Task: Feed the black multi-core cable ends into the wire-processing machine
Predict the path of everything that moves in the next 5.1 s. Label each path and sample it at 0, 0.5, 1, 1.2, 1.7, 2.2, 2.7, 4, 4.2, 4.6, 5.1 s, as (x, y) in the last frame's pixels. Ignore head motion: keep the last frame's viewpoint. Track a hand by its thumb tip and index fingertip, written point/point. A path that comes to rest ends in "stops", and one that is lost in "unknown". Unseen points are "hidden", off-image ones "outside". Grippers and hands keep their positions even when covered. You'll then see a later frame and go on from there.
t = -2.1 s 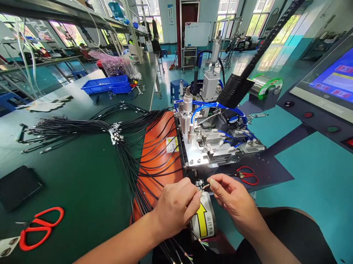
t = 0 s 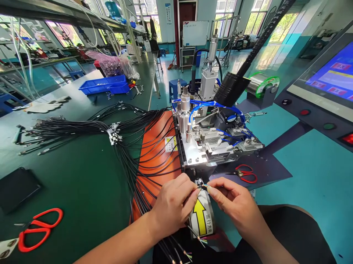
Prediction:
black multi-core cable: (200, 188) (199, 189) (199, 189) (198, 185) (196, 179) stops
left hand: (197, 191)/(198, 196) (197, 192)/(198, 197) (196, 195)/(198, 198) (194, 191)/(199, 191) (190, 189)/(199, 183) (190, 189)/(199, 184) (189, 189)/(199, 185) (191, 189)/(199, 185) stops
right hand: (209, 188)/(207, 190) (209, 184)/(207, 192) (209, 183)/(209, 192) (207, 181)/(206, 189) (205, 177)/(203, 182) (204, 177)/(203, 182) (204, 177)/(203, 184) (205, 177)/(203, 183) (205, 182)/(201, 187) (203, 181)/(204, 191) (206, 178)/(207, 186)

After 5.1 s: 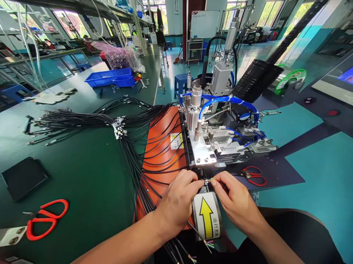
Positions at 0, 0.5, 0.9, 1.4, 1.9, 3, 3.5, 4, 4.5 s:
black multi-core cable: (204, 181) (204, 181) (204, 181) (165, 176) stops
black multi-core cable: (204, 241) (204, 241) (204, 241) (204, 241) (200, 238) (206, 188) stops
left hand: (199, 189)/(207, 186) (199, 189)/(206, 187) (199, 188)/(206, 185) (195, 197)/(198, 199) (199, 200)/(204, 199) (204, 192)/(203, 198) (203, 191)/(202, 198) (203, 192)/(200, 199) (203, 193)/(200, 202)
right hand: (214, 179)/(214, 187) (213, 178)/(206, 176) (213, 177)/(211, 182) (213, 175)/(213, 182) (208, 239)/(208, 245) (222, 196)/(217, 186) (219, 196)/(214, 190) (217, 200)/(212, 187) (214, 197)/(208, 195)

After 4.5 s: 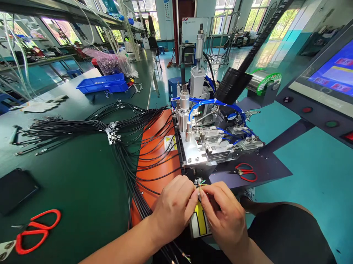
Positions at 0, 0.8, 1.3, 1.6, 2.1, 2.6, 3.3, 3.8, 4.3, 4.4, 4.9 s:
left hand: (195, 192)/(193, 201) (198, 194)/(194, 203) (197, 193)/(195, 200) (197, 194)/(196, 200) (197, 193)/(196, 198) (197, 192)/(198, 195) stops
right hand: (206, 195)/(200, 194) (208, 180)/(208, 190) (207, 183)/(211, 193) (208, 182)/(209, 193) (209, 184)/(209, 192) (208, 181)/(207, 188) (205, 186)/(203, 188) (204, 186)/(204, 189) (203, 185)/(202, 187) stops

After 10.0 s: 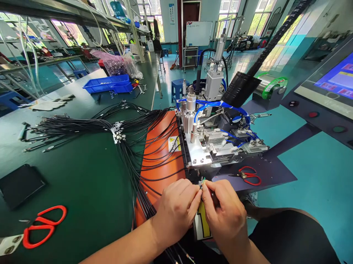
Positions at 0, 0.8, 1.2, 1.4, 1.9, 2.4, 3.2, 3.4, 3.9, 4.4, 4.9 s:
left hand: (199, 194)/(199, 198) (201, 196)/(201, 198) (200, 193)/(200, 199) (198, 192)/(199, 197) (201, 194)/(201, 198) (201, 193)/(199, 198) (197, 189)/(203, 184) (199, 188)/(203, 185) (197, 187)/(201, 186) (195, 187)/(200, 186) (193, 188)/(199, 187)
right hand: (206, 189)/(203, 186) (208, 184)/(206, 189) (208, 187)/(204, 191) (209, 187)/(206, 188) (214, 179)/(207, 182) (210, 183)/(208, 185) (209, 177)/(207, 185) stops

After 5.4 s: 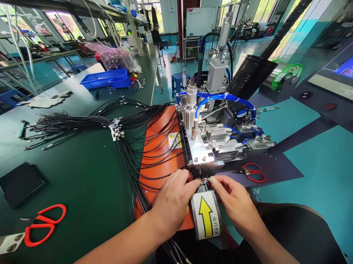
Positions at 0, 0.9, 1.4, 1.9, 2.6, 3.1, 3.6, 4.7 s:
black multi-core cable: (202, 181) (201, 181) (201, 181) (200, 181) (198, 181) (158, 190) hidden hidden
left hand: (191, 187)/(201, 184) (195, 189)/(200, 185) (195, 188)/(200, 185) (195, 188)/(200, 184) (189, 190)/(194, 192) (183, 192)/(192, 192) (201, 207)/(208, 198) (186, 228)/(184, 232)
right hand: (211, 179)/(207, 183) (211, 180)/(212, 187) (212, 174)/(207, 176) (208, 175)/(208, 179) (209, 174)/(210, 183) (211, 173)/(213, 184) outside/(159, 259) (204, 214)/(203, 227)

